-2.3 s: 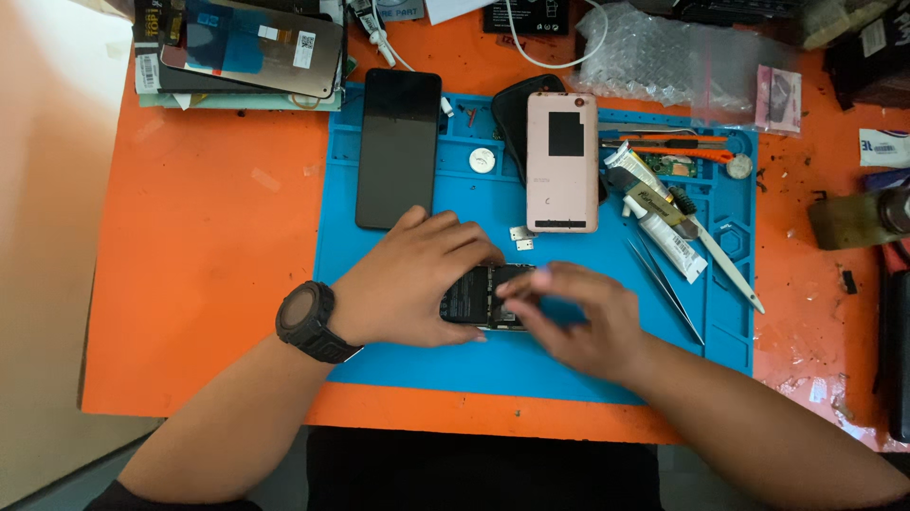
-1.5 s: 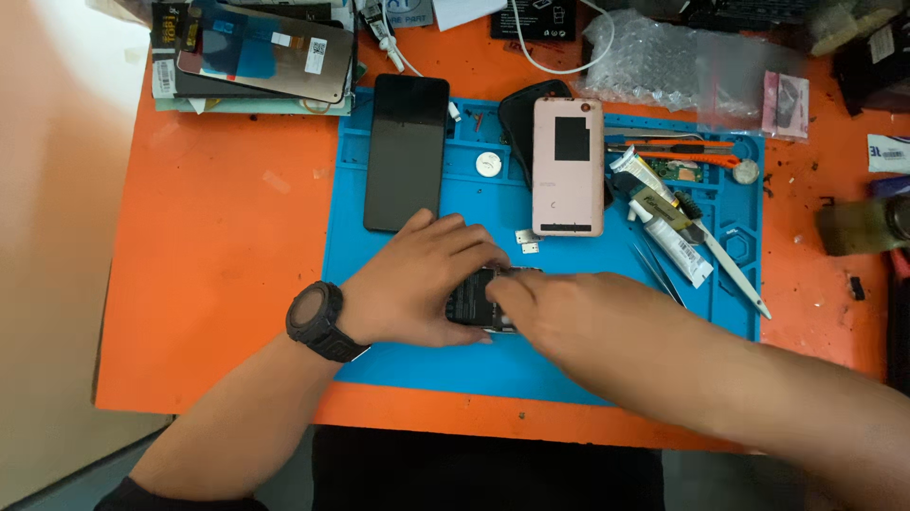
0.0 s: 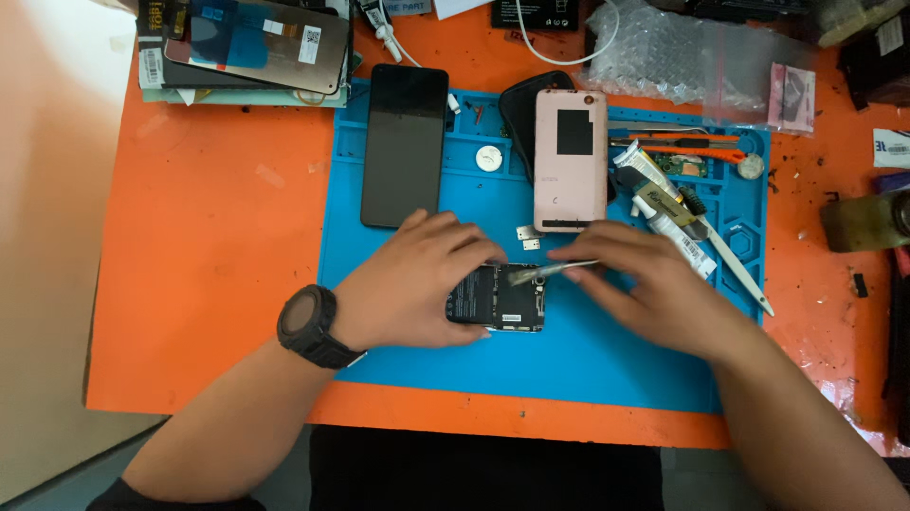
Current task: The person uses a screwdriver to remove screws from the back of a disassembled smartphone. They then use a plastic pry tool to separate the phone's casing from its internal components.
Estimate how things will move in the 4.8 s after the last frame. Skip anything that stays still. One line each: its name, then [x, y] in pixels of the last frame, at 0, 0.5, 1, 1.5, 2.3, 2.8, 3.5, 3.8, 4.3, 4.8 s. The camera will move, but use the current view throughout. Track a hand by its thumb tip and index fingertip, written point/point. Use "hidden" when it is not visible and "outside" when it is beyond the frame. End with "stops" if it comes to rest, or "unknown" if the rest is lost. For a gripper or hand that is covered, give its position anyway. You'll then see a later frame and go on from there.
black smartphone with exposed battery: [466, 298] [450, 246] [451, 229] [485, 235] [508, 238] [499, 239] [508, 252] [511, 258] [516, 266] [517, 275]
silver screwdriver with blue cap: [555, 268] [589, 241] [543, 270] [601, 259] stops
long silver tweezers: hidden hidden hidden [655, 267] [650, 213] [709, 146] [705, 210] [700, 205] [689, 198] [695, 195]
left hand: [487, 337]/[504, 264] [479, 290]/[469, 212] [482, 235]/[449, 182] [499, 243]/[477, 196] [518, 238]/[508, 197] [522, 253]/[500, 182] [535, 276]/[530, 199] [537, 286]/[547, 194] [543, 294]/[560, 204] [537, 302]/[555, 223]
right hand: [570, 280]/[547, 252] [583, 254]/[573, 234] [562, 287]/[570, 262] [660, 286]/[659, 277] [615, 187]/[626, 150] [630, 179]/[633, 161] [610, 222]/[623, 212] [610, 222]/[621, 211] [596, 231]/[603, 217] [599, 238]/[604, 228]

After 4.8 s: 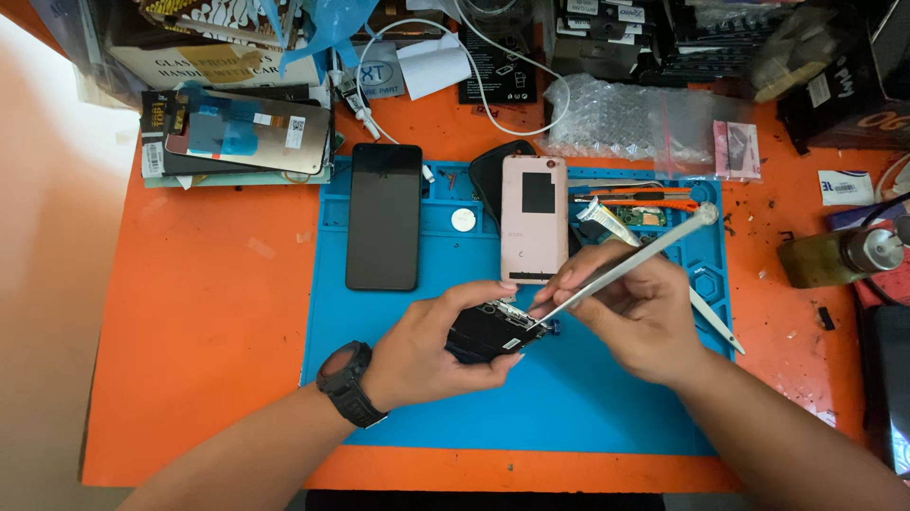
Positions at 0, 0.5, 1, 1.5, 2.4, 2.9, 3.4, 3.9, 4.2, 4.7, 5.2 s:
black smartphone with exposed battery: [486, 334] [484, 338] [488, 348] [484, 336] [466, 337] [467, 328] [476, 327] [475, 337] [476, 338] [484, 341] [489, 344]
long silver tweezers: [624, 265] [624, 285] [605, 262] [600, 253] [655, 354] [607, 274] [636, 284] [639, 310] [639, 316] [603, 281] [620, 287]
left hand: [508, 357]/[516, 285] [504, 360]/[513, 289] [509, 371]/[526, 306] [512, 365]/[520, 290] [506, 370]/[471, 307] [503, 363]/[477, 291] [507, 370]/[479, 272] [506, 372]/[482, 297] [506, 378]/[486, 298] [511, 381]/[498, 307] [515, 382]/[508, 306]
right hand: [557, 296]/[560, 288] [558, 306]/[560, 298] [558, 305]/[550, 294] [555, 288]/[550, 274] [569, 340]/[587, 333] [568, 296]/[565, 285] [568, 300]/[570, 284] [562, 328]/[569, 313] [560, 327]/[565, 318] [558, 310]/[559, 299] [555, 306]/[554, 294]

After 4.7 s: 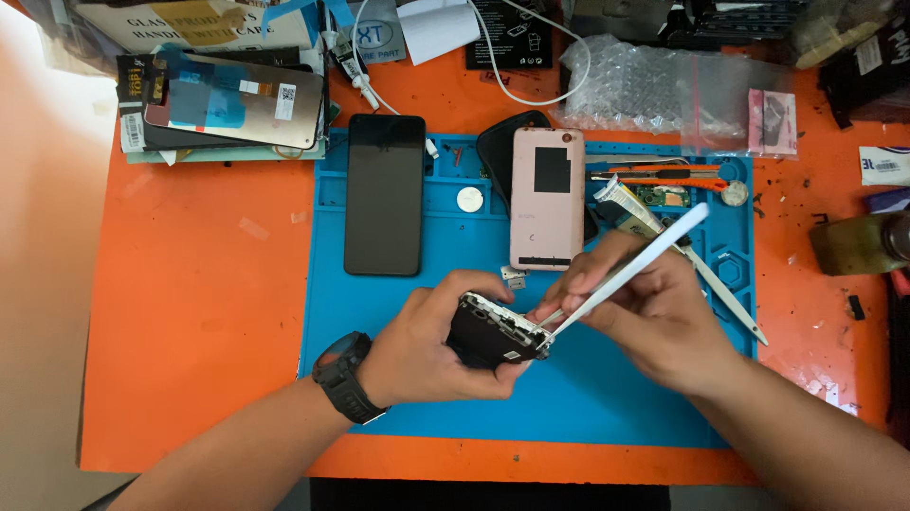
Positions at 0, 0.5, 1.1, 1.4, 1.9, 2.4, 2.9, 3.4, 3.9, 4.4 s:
black smartphone with exposed battery: [491, 332] [496, 336] [500, 341] [500, 338] [501, 340] [496, 323] [506, 315] [511, 334] [502, 338] [494, 329]
long silver tweezers: [626, 274] [645, 281] [628, 275] [643, 303] [619, 258] [674, 237] [683, 300] [654, 269] [614, 251] [636, 255]
left hand: [519, 375]/[507, 296] [523, 376]/[517, 295] [524, 381]/[523, 303] [524, 376]/[523, 301] [525, 382]/[525, 303] [521, 340]/[518, 272] [489, 286]/[519, 269] [502, 324]/[527, 289] [504, 339]/[525, 295] [498, 347]/[521, 273]
right hand: [574, 305]/[575, 292] [571, 300]/[571, 287] [564, 302]/[568, 287] [568, 312]/[565, 307] [561, 291]/[566, 277] [615, 245]/[618, 230] [584, 312]/[596, 293] [580, 298]/[586, 286] [565, 284]/[561, 276] [569, 281]/[562, 269]

